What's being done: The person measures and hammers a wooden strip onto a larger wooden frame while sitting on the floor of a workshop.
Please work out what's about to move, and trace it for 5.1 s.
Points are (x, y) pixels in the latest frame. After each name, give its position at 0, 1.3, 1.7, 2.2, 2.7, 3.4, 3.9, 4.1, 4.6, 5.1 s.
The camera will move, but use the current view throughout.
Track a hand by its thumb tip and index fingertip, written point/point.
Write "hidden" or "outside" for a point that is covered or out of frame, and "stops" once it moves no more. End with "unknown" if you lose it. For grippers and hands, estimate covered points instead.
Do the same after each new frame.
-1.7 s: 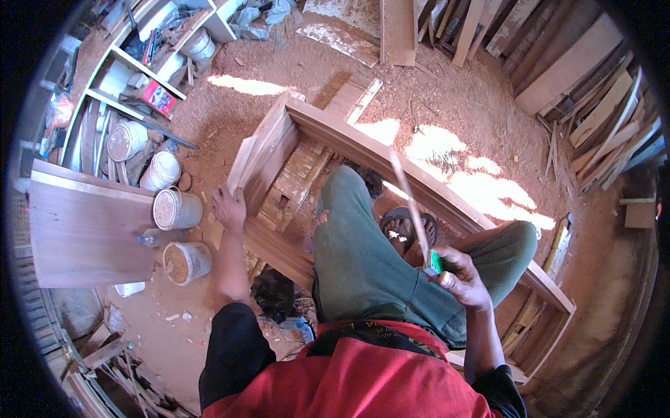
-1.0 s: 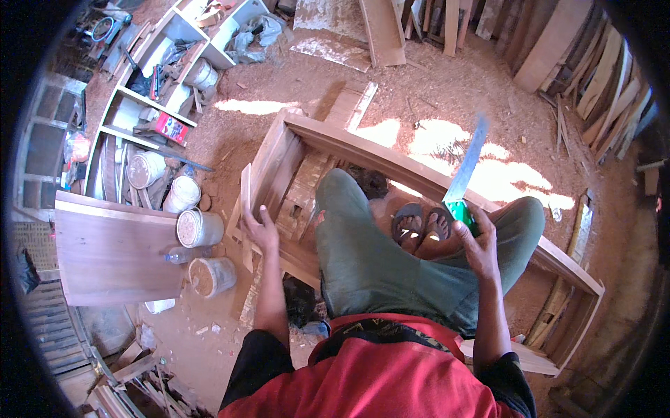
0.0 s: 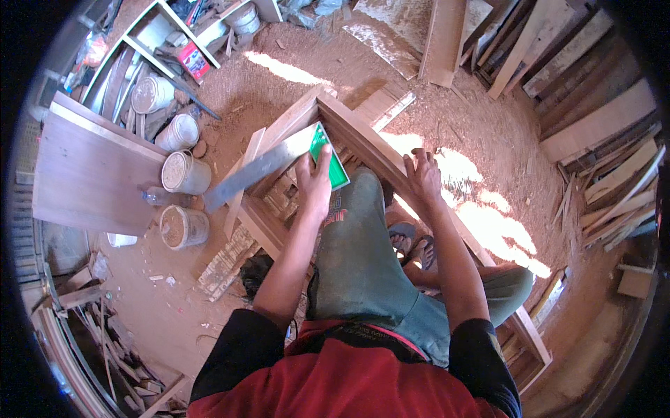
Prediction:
try square with green handle: (289, 152) (299, 137) (294, 131) (294, 132) stops
left hand: (324, 147)/(325, 148) (326, 118)/(322, 119) (320, 115)/(318, 117) stops
right hand: (407, 157)/(415, 153) (412, 162)/(415, 171) stops

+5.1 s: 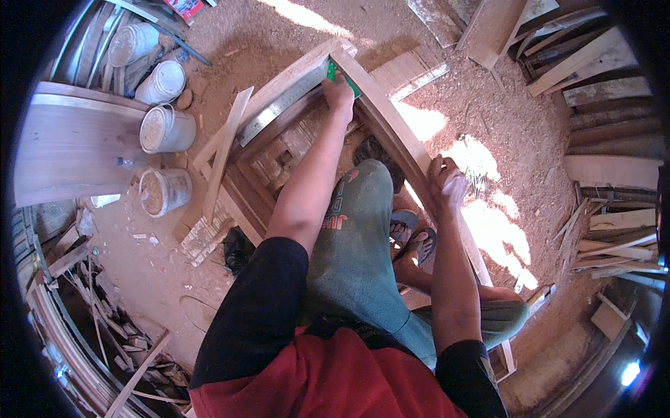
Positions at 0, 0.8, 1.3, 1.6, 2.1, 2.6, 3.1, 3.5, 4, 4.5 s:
try square with green handle: (296, 91) (291, 155) (271, 156) (275, 144) (267, 129) (251, 127) (257, 125) (260, 126) (251, 131) (255, 131)
thin wooden strip: (223, 152) (223, 152) (223, 152) (223, 152) (223, 152) (223, 152) (223, 152) (223, 152) (223, 152) (218, 138)
left hand: (338, 70)/(335, 76) (295, 169)/(295, 175) (241, 180)/(245, 174) (247, 180)/(251, 171) (237, 180)/(241, 168) (231, 182)/(232, 167) (236, 181)/(239, 165) (226, 177)/(230, 164) (248, 171)/(227, 171) (243, 171)/(207, 161)

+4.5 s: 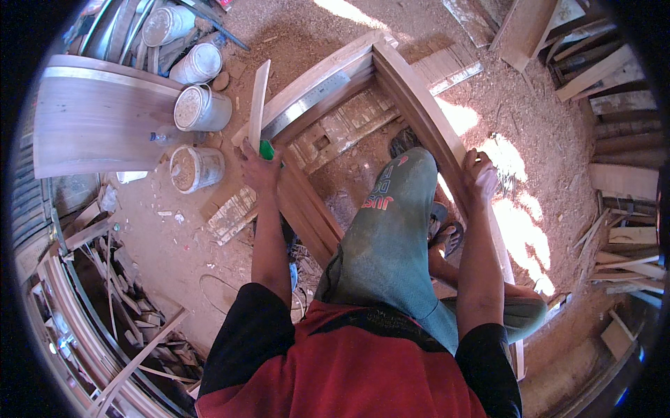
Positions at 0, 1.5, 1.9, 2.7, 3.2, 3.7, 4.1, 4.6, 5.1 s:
thin wooden strip: (256, 117) (258, 117) (278, 112) (286, 105) (299, 106) (295, 130) (298, 131) (291, 126) (300, 122)
left hand: (279, 151)/(244, 139) (276, 148)/(242, 138) (278, 138)/(245, 133) (278, 125)/(262, 118) (292, 135)/(277, 124) (300, 154)/(281, 144) stops
right hand: (474, 150)/(474, 159) (474, 151)/(473, 159) (475, 150)/(481, 148) (462, 312)/(458, 306) (519, 373)/(526, 356) outside outside outside outside

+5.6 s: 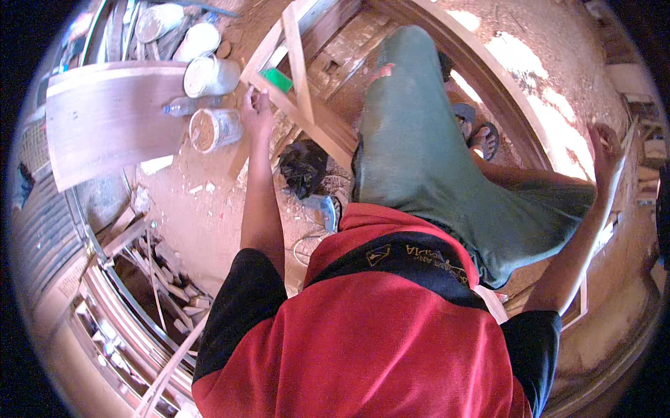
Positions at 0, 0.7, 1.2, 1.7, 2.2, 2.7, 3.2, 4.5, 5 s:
left hand: (267, 92)/(256, 88) (313, 171)/(306, 165) (310, 169)/(298, 170) (306, 166)/(293, 165) (310, 163)/(299, 162) (295, 151)/(284, 150) (275, 103)/(265, 101) (337, 47)/(337, 44) (270, 130)/(276, 132)
right hand: (592, 128)/(595, 125) (569, 139)/(574, 129) (563, 141)/(567, 133) (560, 137)/(564, 129) (562, 143)/(566, 136) (555, 123)/(560, 113) (615, 163)/(624, 164) (457, 205)/(459, 205) (452, 200)/(460, 205)

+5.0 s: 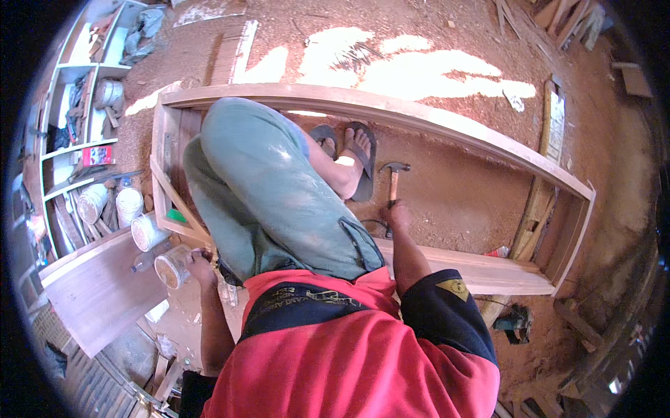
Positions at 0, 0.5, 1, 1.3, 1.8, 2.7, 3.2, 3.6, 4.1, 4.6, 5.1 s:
claw hammer with wooden handle: (394, 186) (412, 174) (286, 23) (187, 65) (193, 66) (189, 70) (179, 77) (180, 78) (179, 77) (179, 79) (159, 77)
left hand: (196, 249)/(200, 248) (196, 231)/(201, 233) (224, 235)/(229, 238) (209, 234)/(223, 237) (218, 236)/(230, 238) (221, 254)/(228, 261) (216, 322)/(222, 321) (234, 268)/(244, 271) (249, 249)/(257, 260) (244, 251)/(260, 260) (279, 248)/(298, 264)
right hand: (383, 207)/(396, 205) (407, 197)/(411, 202) (301, 43)/(316, 37) (201, 66)/(211, 55) (198, 77)/(208, 67) (197, 78)/(208, 71) (189, 82)/(199, 73) (192, 83)/(199, 75) (189, 83)/(198, 70) (189, 84)/(199, 74) (169, 80)/(175, 69)

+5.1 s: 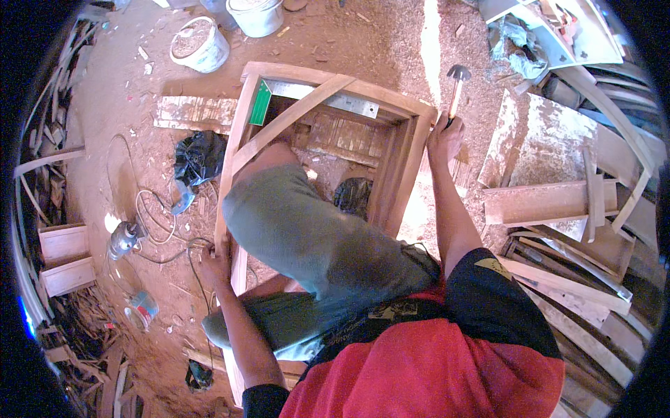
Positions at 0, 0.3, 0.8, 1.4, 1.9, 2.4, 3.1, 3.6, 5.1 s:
claw hammer with wooden handle: (455, 97) (445, 87) (451, 90) (454, 89) (454, 90) (453, 91) (404, 60) (365, 47) (365, 52)
left hand: (225, 239)/(211, 246) (226, 251)/(217, 257) (228, 249)/(220, 262) (271, 108)/(251, 91) (270, 102)/(252, 89) (263, 99)/(245, 88) (227, 178)/(216, 172) (237, 171)/(225, 161) (239, 166)/(228, 156)
right hand: (444, 113)/(453, 118) (436, 101)/(442, 109) (440, 101)/(444, 110) (442, 104)/(443, 113) (442, 105)/(443, 111) (443, 104)/(442, 110) (404, 81)/(410, 83) (352, 85)/(362, 79) (357, 85)/(359, 78)

